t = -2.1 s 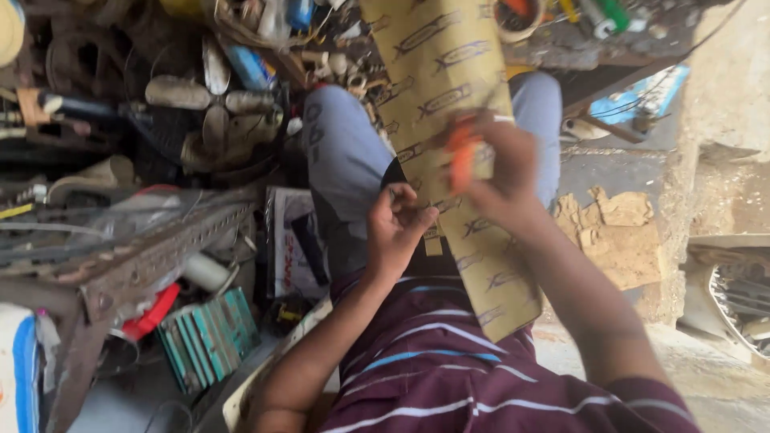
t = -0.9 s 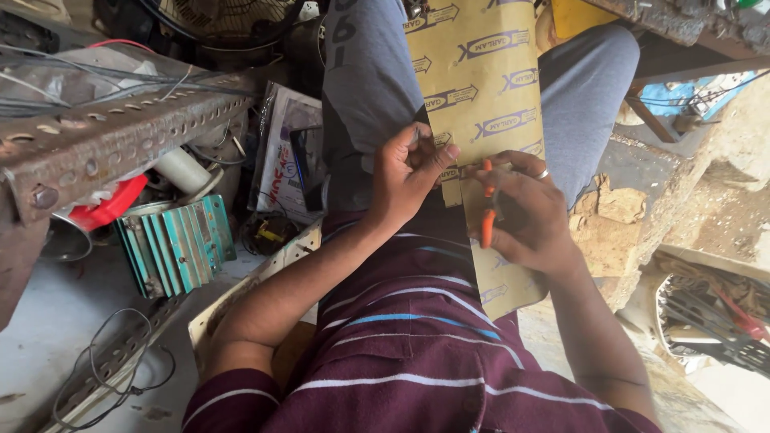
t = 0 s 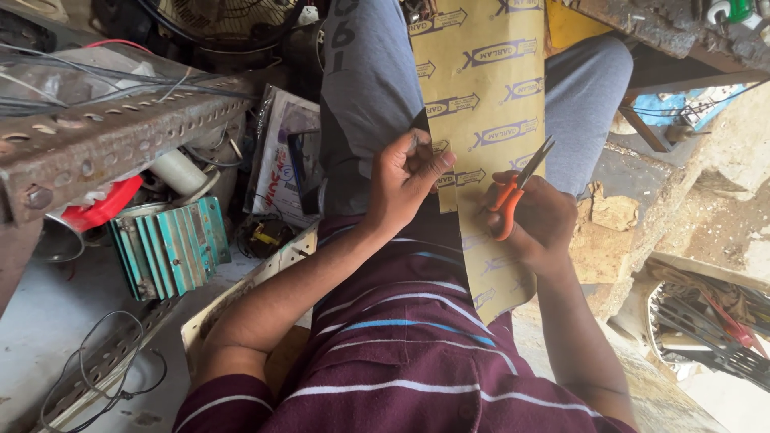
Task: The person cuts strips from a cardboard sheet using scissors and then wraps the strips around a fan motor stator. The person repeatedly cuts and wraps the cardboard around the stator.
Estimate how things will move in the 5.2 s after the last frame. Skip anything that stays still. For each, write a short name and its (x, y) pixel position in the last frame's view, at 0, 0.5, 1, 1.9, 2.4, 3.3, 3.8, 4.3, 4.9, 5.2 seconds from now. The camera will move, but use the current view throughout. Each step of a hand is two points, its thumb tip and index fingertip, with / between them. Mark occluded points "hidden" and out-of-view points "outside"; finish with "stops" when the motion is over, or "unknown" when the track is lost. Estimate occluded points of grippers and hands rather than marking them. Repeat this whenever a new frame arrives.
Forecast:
large tan printed cardboard sheet: (485, 111) (497, 119) (501, 123) (485, 113) (488, 112) (478, 103) (469, 96) stops
orange-handled scissors: (517, 184) (481, 243) (469, 225) (467, 214) (464, 211) (467, 201) (468, 194) (469, 192) stops
small tan cardboard strip: (446, 183) (442, 180) (450, 181) (448, 178) (445, 178) (446, 183) (447, 182) (450, 181) (436, 161) (430, 135)
left hand: (451, 155)/(443, 159) (446, 151)/(438, 154) (456, 155)/(443, 160) (450, 153)/(437, 162) (446, 150)/(433, 162) (447, 155)/(435, 164) (447, 156)/(439, 162) (449, 156)/(440, 164) (436, 137)/(432, 144) (432, 113)/(432, 122)
right hand: (488, 218)/(497, 181) (489, 275)/(469, 258) (481, 258)/(452, 240) (465, 247)/(448, 226) (465, 245)/(448, 223) (469, 231)/(458, 221) (470, 228)/(451, 210) (474, 224)/(456, 211) (477, 221)/(458, 201) (477, 222)/(456, 200)

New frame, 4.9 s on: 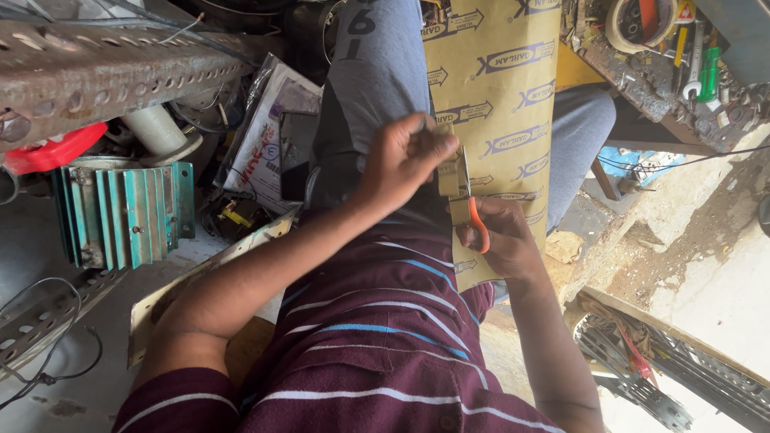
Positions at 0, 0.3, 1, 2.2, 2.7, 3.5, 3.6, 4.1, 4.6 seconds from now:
large tan printed cardboard sheet: (496, 108) (496, 106) (500, 108) (504, 106) (513, 101) outside outside outside outside
orange-handled scissors: (472, 202) (471, 201) (472, 202) (482, 215) (585, 225) (731, 359) (734, 344) (689, 286) (636, 262)
small tan cardboard strip: (448, 166) (448, 138) (451, 133) (451, 135) (462, 156) outside outside hidden hidden
left hand: (454, 141)/(448, 148) (457, 117)/(452, 126) (458, 112)/(455, 125) (457, 112)/(456, 124) (474, 124)/(472, 133) outside outside outside outside
right hand: (471, 235)/(455, 211) (471, 235)/(453, 210) (474, 236)/(455, 211) (490, 246)/(469, 230) (554, 246)/(563, 214) (743, 348)/(739, 322) (724, 319)/(744, 307) (646, 267)/(689, 260) (598, 260)/(626, 249)

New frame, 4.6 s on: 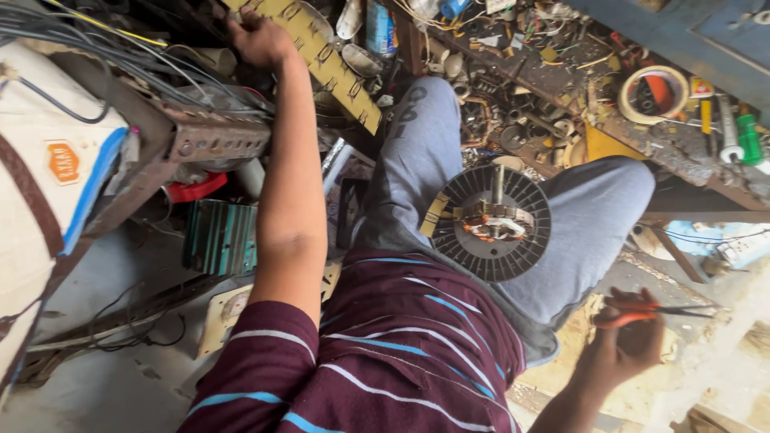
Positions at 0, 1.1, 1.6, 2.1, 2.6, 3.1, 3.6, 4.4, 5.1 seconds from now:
large tan printed cardboard sheet: (315, 54) (280, 35) stops
orange-handled scissors: (650, 310) (562, 286) (603, 109) hidden hidden hidden hidden hidden hidden
small tan cardboard strip: hidden hidden (439, 135) (443, 151) (472, 223) (508, 238) (509, 240) (397, 252) hidden
left hand: (246, 2)/outside (307, 28)/(286, 3) (451, 122)/(453, 117) (433, 133)/(435, 123) (472, 203)/(480, 190) (498, 266)/(513, 216) (505, 252)/(514, 221) (493, 222)/(491, 218) (433, 140)/(439, 139)
right hand: (608, 307)/(639, 297) (550, 294)/(578, 283) (590, 117)/(611, 114) (610, 87)/(633, 85) (473, 253)/(489, 230) (491, 264)/(506, 256) (494, 265)/(517, 235) (498, 265)/(507, 233) (404, 257)/(404, 247)

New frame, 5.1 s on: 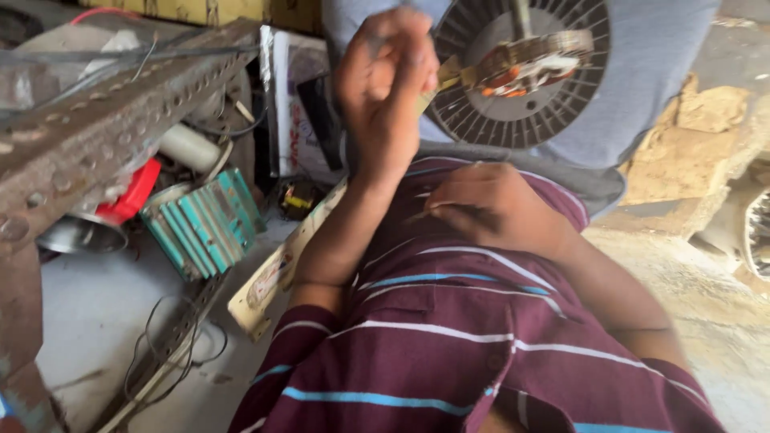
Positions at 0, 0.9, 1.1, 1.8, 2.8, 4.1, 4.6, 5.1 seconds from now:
orange-handled scissors: hidden hidden hidden hidden outside (563, 193) (565, 190) (566, 186)
small tan cardboard strip: hidden (550, 138) (545, 133) (556, 169) (503, 119) (542, 165) (536, 160) (534, 159)
left hand: (421, 53)/(428, 42) (562, 149)/(565, 138) (558, 135)/(563, 119) (557, 164)/(548, 166) (513, 124)/(528, 101) (562, 178)/(558, 168) (561, 173)/(556, 167) (557, 169)/(552, 166)
right hand: (441, 215)/(436, 205) (565, 168)/(590, 142) (546, 173)/(561, 158) (576, 136)/(583, 136) outside (553, 243)/(562, 183) (552, 230)/(557, 190) (569, 217)/(569, 191)

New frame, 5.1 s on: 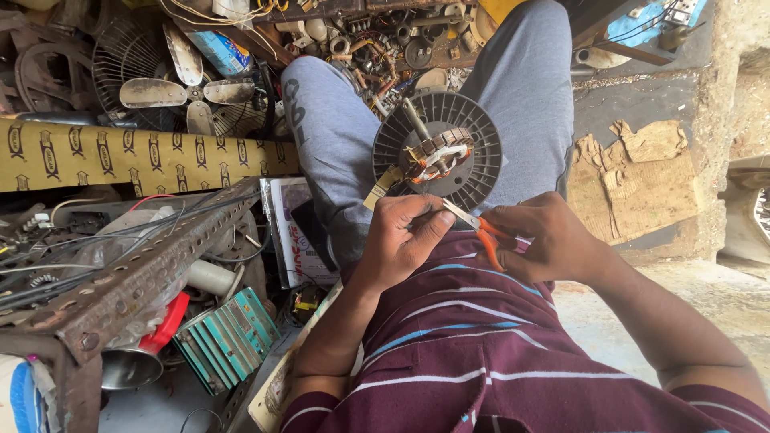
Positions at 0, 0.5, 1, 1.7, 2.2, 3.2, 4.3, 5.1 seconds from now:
orange-handled scissors: (480, 225) (501, 216) (490, 215) (488, 200) (490, 233) (486, 219) (490, 219) (481, 217)
small tan cardboard strip: (436, 212) (443, 204) (405, 181) (452, 195) (449, 220) (449, 214) (456, 230) (422, 196)
left hand: (451, 214)/(453, 213) (451, 209)/(457, 215) (423, 188)/(423, 180) (466, 219)/(468, 212) (426, 213)/(453, 218) (447, 220)/(452, 216) (455, 229)/(474, 236) (423, 204)/(429, 197)
right hand: (492, 247)/(485, 228) (498, 249)/(502, 220) (482, 241)/(485, 208) (468, 229)/(470, 198) (471, 219)/(483, 212) (464, 240)/(466, 213) (467, 245)/(468, 215) (468, 259)/(460, 221)

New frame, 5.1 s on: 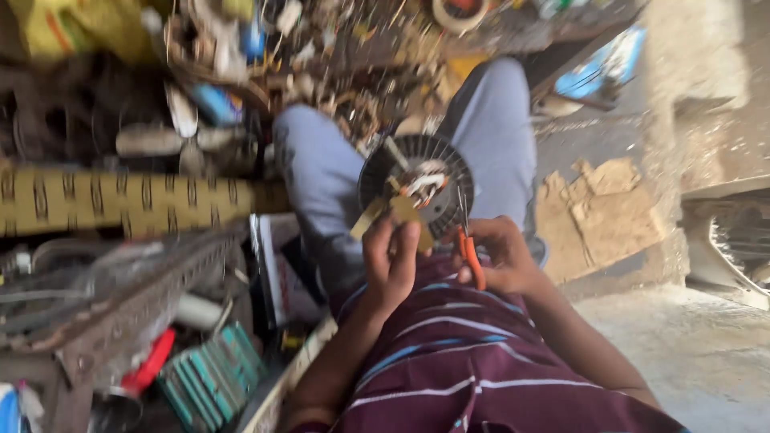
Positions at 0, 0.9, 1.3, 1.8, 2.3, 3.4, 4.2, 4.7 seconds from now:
orange-handled scissors: (467, 241) (449, 251) (451, 246) (452, 246) (452, 253) (453, 252) (454, 255) (474, 232)
left hand: (412, 229)/(418, 223) (423, 224)/(429, 225) (424, 227)/(426, 225) (426, 226)/(427, 227) (422, 222)/(422, 231) (426, 221)/(430, 228) (429, 223)/(435, 233) (425, 223)/(431, 228)
right hand: (457, 280)/(448, 246) (441, 283)/(442, 250) (449, 273)/(448, 234) (457, 267)/(452, 234) (455, 291)/(438, 262) (453, 289)/(441, 260) (452, 289)/(441, 262) (463, 259)/(463, 238)

